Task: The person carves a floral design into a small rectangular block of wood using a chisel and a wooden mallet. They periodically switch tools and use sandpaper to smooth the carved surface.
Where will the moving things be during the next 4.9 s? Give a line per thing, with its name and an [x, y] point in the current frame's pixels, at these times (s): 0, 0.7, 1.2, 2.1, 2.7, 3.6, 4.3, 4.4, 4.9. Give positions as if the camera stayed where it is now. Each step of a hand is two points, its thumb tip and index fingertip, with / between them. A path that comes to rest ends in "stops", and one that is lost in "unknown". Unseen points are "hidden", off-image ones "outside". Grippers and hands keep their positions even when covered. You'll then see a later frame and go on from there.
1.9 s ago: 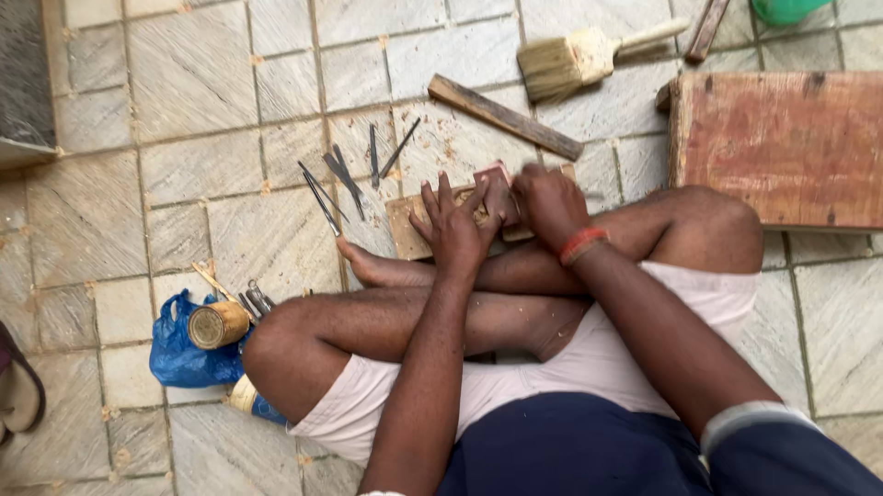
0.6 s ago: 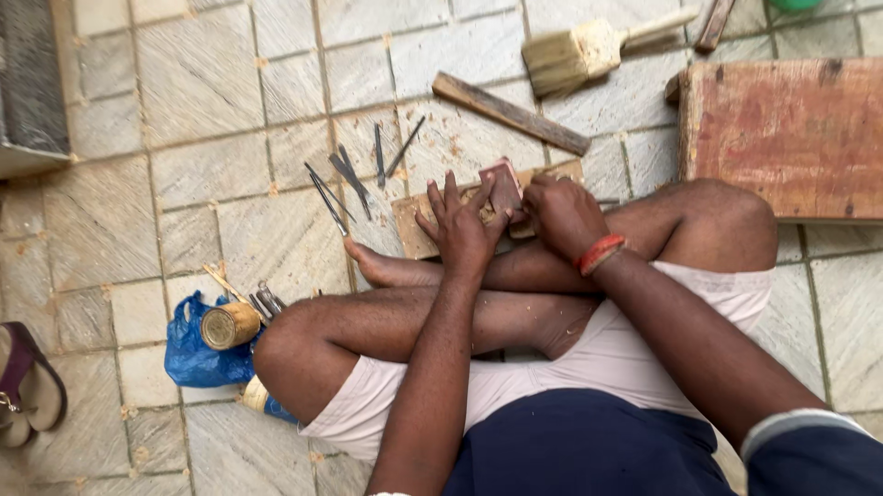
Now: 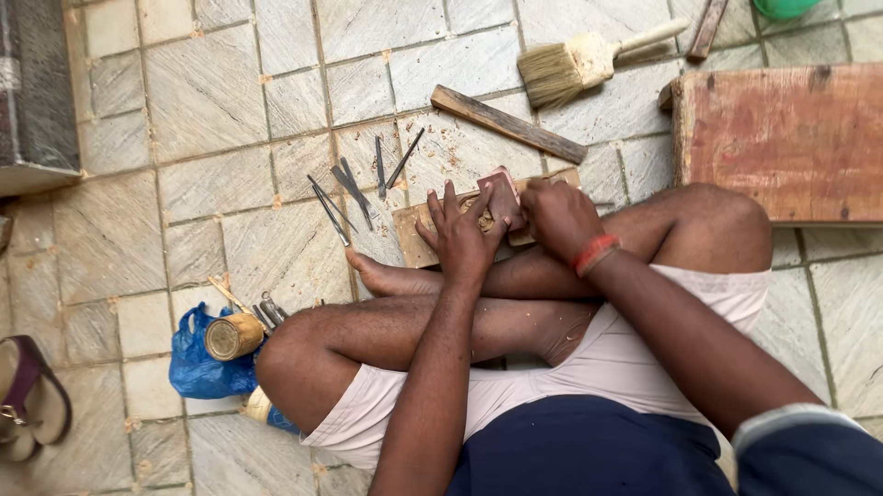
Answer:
small flat steel chisel: hidden hidden [591, 175] [597, 191] [602, 202] [556, 173] [532, 187] stops
left hand: [506, 221]/[489, 185] [506, 215]/[488, 180] [504, 220]/[488, 184] [504, 219]/[489, 185] [507, 221]/[490, 187] [508, 220]/[489, 186] [506, 214]/[489, 180] [512, 217]/[500, 179] [526, 218]/[508, 190]
right hand: [528, 196]/[528, 201] [525, 189]/[527, 192] [523, 187]/[528, 190] [521, 196]/[525, 200] [523, 196]/[527, 199] [522, 167]/[522, 168] [523, 192]/[554, 182] [521, 193]/[553, 182] [523, 194]/[548, 186]

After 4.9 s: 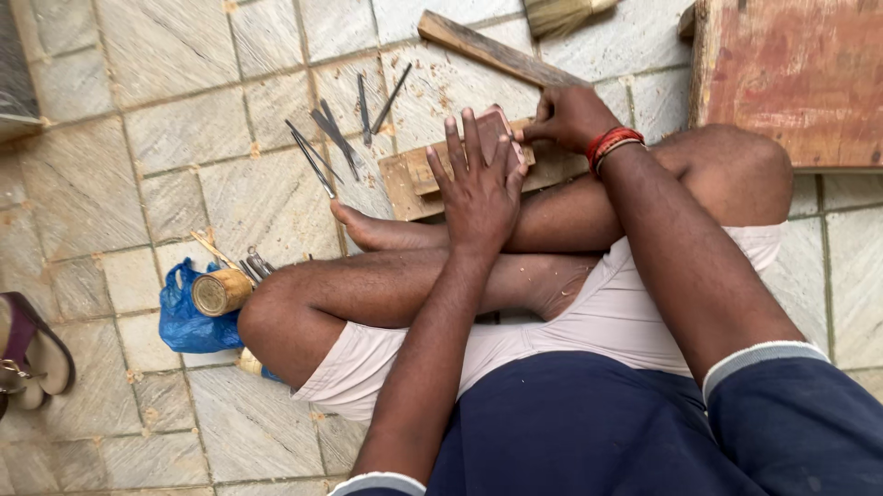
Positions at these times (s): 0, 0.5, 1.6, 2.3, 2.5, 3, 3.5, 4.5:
small flat steel chisel: [535, 132] [538, 149] [531, 153] [538, 156] [535, 128] [582, 79] [524, 177] [519, 171]
left hand: [524, 170]/[505, 139] [536, 184]/[508, 140] [507, 186]/[485, 140] [505, 184]/[483, 141] [508, 184]/[483, 141] [505, 189]/[479, 147] [505, 163]/[494, 132] [511, 181]/[480, 148]
right hand: [521, 143]/[549, 133] [524, 149]/[553, 140] [524, 158]/[557, 143] [525, 149]/[554, 137] [524, 138]/[558, 131] [587, 49]/[588, 68] [529, 155]/[522, 171] [526, 162]/[519, 170]

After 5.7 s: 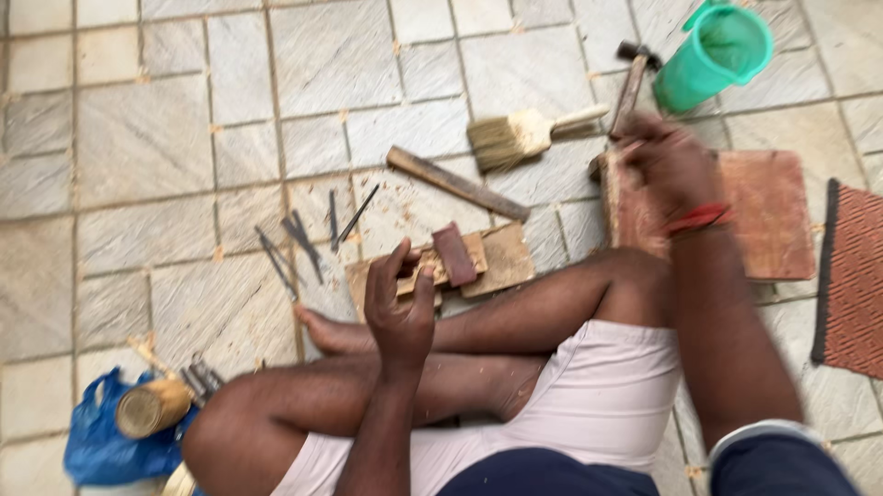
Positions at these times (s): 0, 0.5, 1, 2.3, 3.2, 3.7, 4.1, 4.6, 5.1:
small flat steel chisel: [637, 141] [738, 54] hidden [500, 259] [494, 261] [479, 239] [481, 249] hidden hidden
left hand: [428, 271]/[407, 241] [418, 249]/[408, 227] [453, 263]/[443, 230] [479, 277]/[463, 243] [474, 269]/[462, 237] [465, 258]/[459, 237] [468, 266]/[454, 234] [465, 268]/[454, 236] [463, 258]/[454, 233]
right hand: [630, 156]/[622, 130] [766, 43]/[753, 45] [710, 114]/[710, 120] [505, 267]/[500, 255] [491, 250]/[489, 251] stops

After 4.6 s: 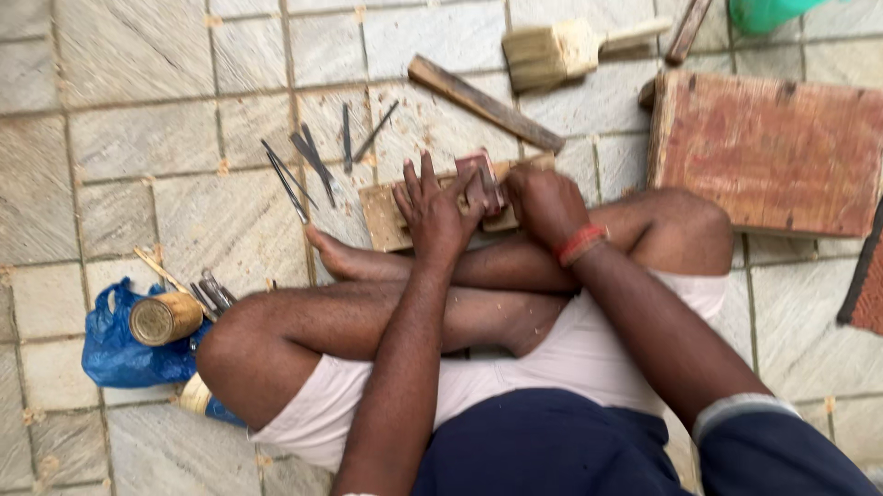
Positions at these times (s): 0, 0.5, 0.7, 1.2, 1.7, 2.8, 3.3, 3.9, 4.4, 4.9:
small flat steel chisel: hidden hidden hidden [496, 181] [495, 200] [495, 204] [487, 170] hidden hidden hidden
right hand: [511, 185]/[513, 192] [510, 189]/[512, 194] [506, 190]/[510, 198] [502, 175]/[506, 178] [500, 197]/[496, 196] [502, 193]/[497, 195] [501, 192]/[499, 191] [498, 201]/[501, 203] [503, 195]/[499, 194] [498, 204]/[500, 203]

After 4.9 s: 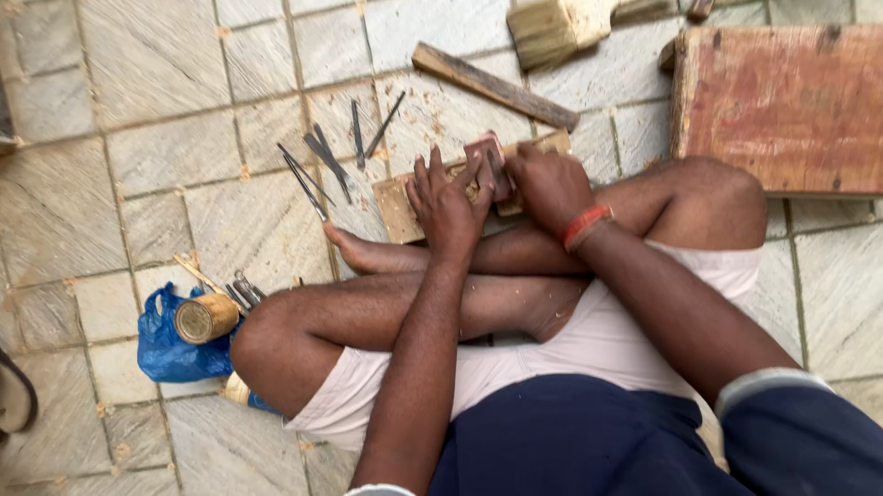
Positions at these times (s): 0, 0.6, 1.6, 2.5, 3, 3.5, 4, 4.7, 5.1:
small flat steel chisel: hidden hidden hidden hidden hidden hidden hidden [506, 158] [546, 153]
right hand: [516, 185]/[518, 183] [518, 176]/[513, 176] [513, 173]/[510, 176] [513, 176]/[509, 178] [515, 181]/[515, 182] [515, 172]/[515, 174] [519, 175]/[513, 178] [515, 172]/[513, 174] [516, 157]/[503, 152]

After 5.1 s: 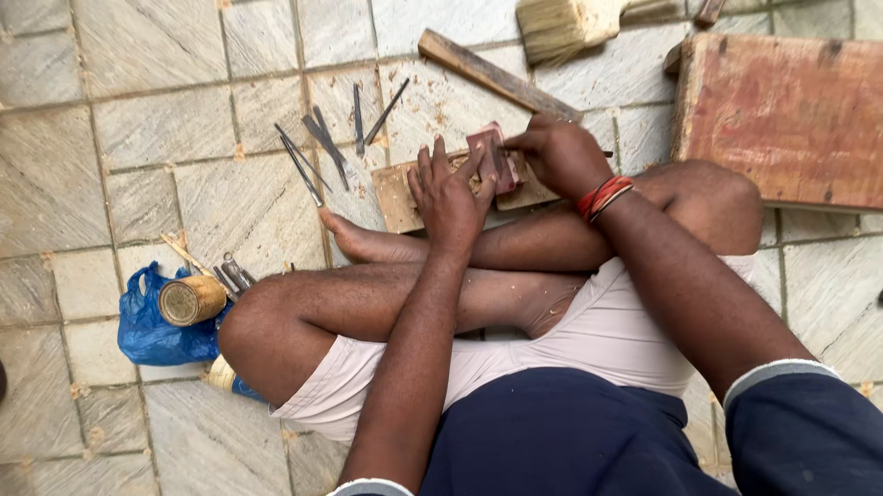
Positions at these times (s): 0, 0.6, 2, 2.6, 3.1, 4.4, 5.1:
small flat steel chisel: [552, 150] [542, 160] hidden hidden hidden [532, 150] [532, 151]
right hand: [521, 153]/[508, 147] [543, 160]/[502, 155] [532, 161]/[499, 151] [534, 167]/[500, 157] [537, 165]/[499, 158] stops

